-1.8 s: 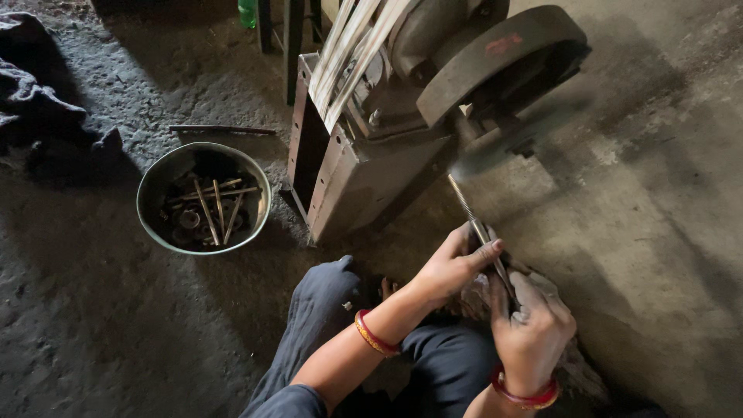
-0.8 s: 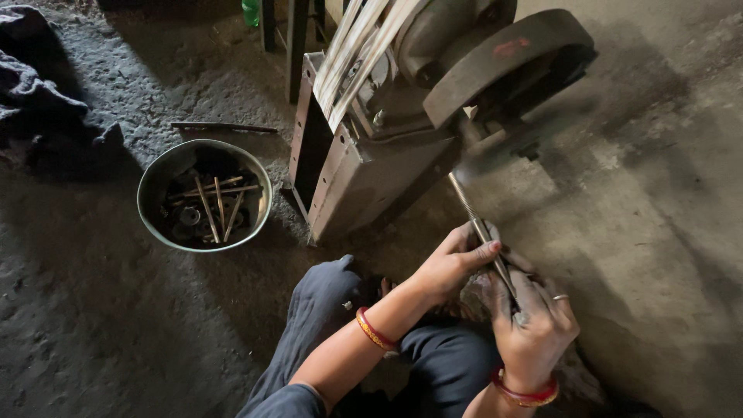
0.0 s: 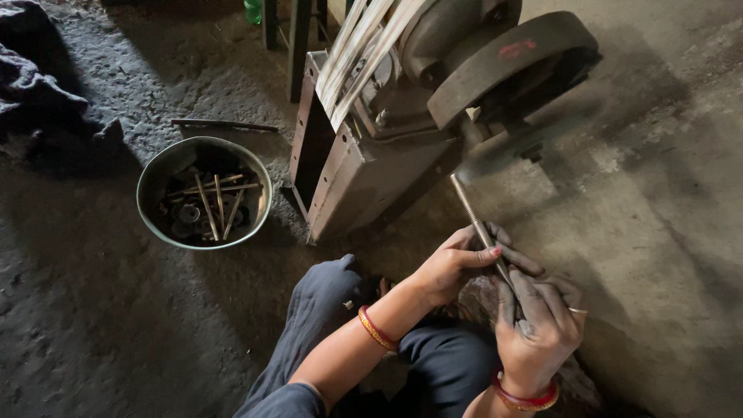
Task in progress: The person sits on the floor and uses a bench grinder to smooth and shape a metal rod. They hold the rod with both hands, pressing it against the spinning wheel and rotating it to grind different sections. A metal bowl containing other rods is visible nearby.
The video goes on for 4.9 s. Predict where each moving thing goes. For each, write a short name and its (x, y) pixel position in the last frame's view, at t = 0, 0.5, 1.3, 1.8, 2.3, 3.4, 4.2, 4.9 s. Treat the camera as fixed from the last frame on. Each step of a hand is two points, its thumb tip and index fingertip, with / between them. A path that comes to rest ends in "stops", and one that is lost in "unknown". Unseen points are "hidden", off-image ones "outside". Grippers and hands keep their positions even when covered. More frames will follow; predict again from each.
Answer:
long shiny metal rod: (488, 242) (488, 241) (489, 243) (488, 241) (480, 225) (470, 220) (470, 222) (475, 227)
left hand: (498, 248)/(506, 241) (504, 250)/(508, 241) (503, 258)/(503, 249) (511, 257)/(508, 250) (503, 235)/(509, 241) (486, 235)/(490, 231) (482, 231)/(486, 224) (415, 161)/(419, 152)
right hand: (499, 277)/(513, 270) (501, 277)/(516, 273) (500, 282)/(514, 275) (509, 276)/(521, 275) (499, 257)/(509, 256) (492, 258)/(503, 255) (487, 259)/(501, 253) (496, 260)/(515, 256)

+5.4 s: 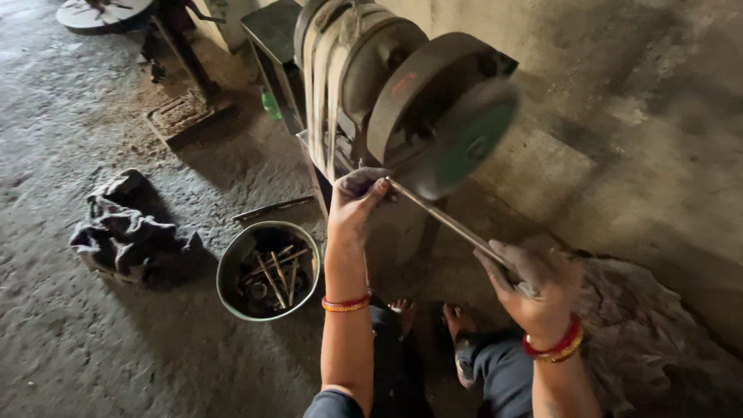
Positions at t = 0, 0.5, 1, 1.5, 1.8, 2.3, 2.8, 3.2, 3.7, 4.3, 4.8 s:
right hand: (483, 255)/(498, 241) (475, 247)/(490, 235) (475, 246)/(490, 234) (469, 238)/(483, 230) (478, 247)/(492, 236) (468, 239)/(482, 229) (478, 243)/(489, 240) (470, 235)/(479, 234) (477, 234)/(482, 248) (485, 238)/(478, 242) (476, 233)/(473, 239)

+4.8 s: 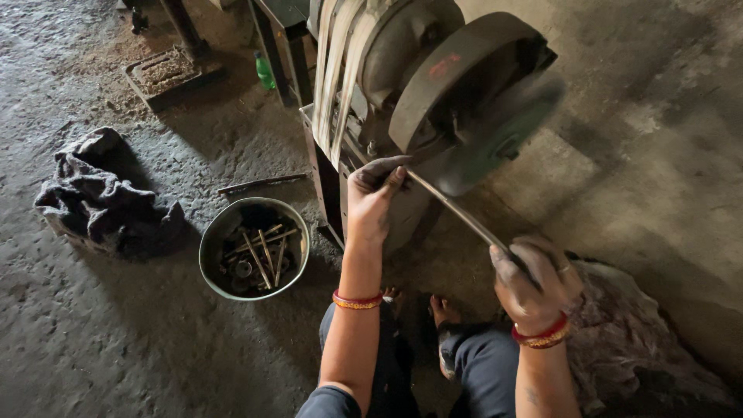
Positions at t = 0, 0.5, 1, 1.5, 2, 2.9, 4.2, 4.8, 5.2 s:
left hand: (406, 170)/(408, 159) (414, 175)/(419, 166) (408, 169)/(411, 160) (411, 170)/(413, 162) (407, 163)/(410, 159) (415, 163)/(417, 165) stops
right hand: (499, 241)/(495, 248) (504, 251)/(504, 264) (498, 240)/(502, 256) (505, 241)/(507, 253) (497, 242)/(511, 233) (494, 234)/(510, 231) (487, 239)/(504, 237) (482, 231)/(497, 230) (484, 234)/(499, 230)

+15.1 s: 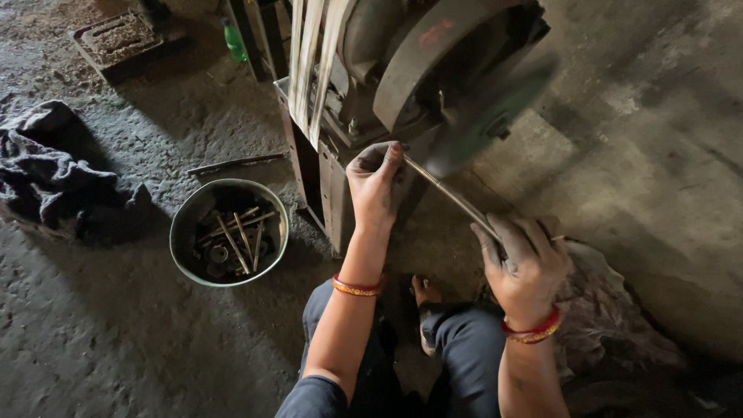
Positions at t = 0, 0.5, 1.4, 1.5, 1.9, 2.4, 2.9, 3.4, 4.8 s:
long shiny metal rod: (459, 201) (458, 197) (462, 192) (463, 192) (465, 197) (483, 233) (471, 227) stops
left hand: (397, 145)/(402, 148) (395, 141)/(400, 142) (403, 133)/(407, 134) (405, 133)/(408, 136) (407, 139)/(411, 141) (460, 214)/(469, 209) (455, 205)/(475, 205) stops
right hand: (475, 221)/(493, 213) (471, 216)/(488, 207) (488, 208)/(491, 213) (489, 207)/(492, 216) (481, 221)/(495, 207) (510, 261)/(526, 251) (480, 254)/(493, 245) (483, 256)/(500, 252) (492, 258)/(503, 255)

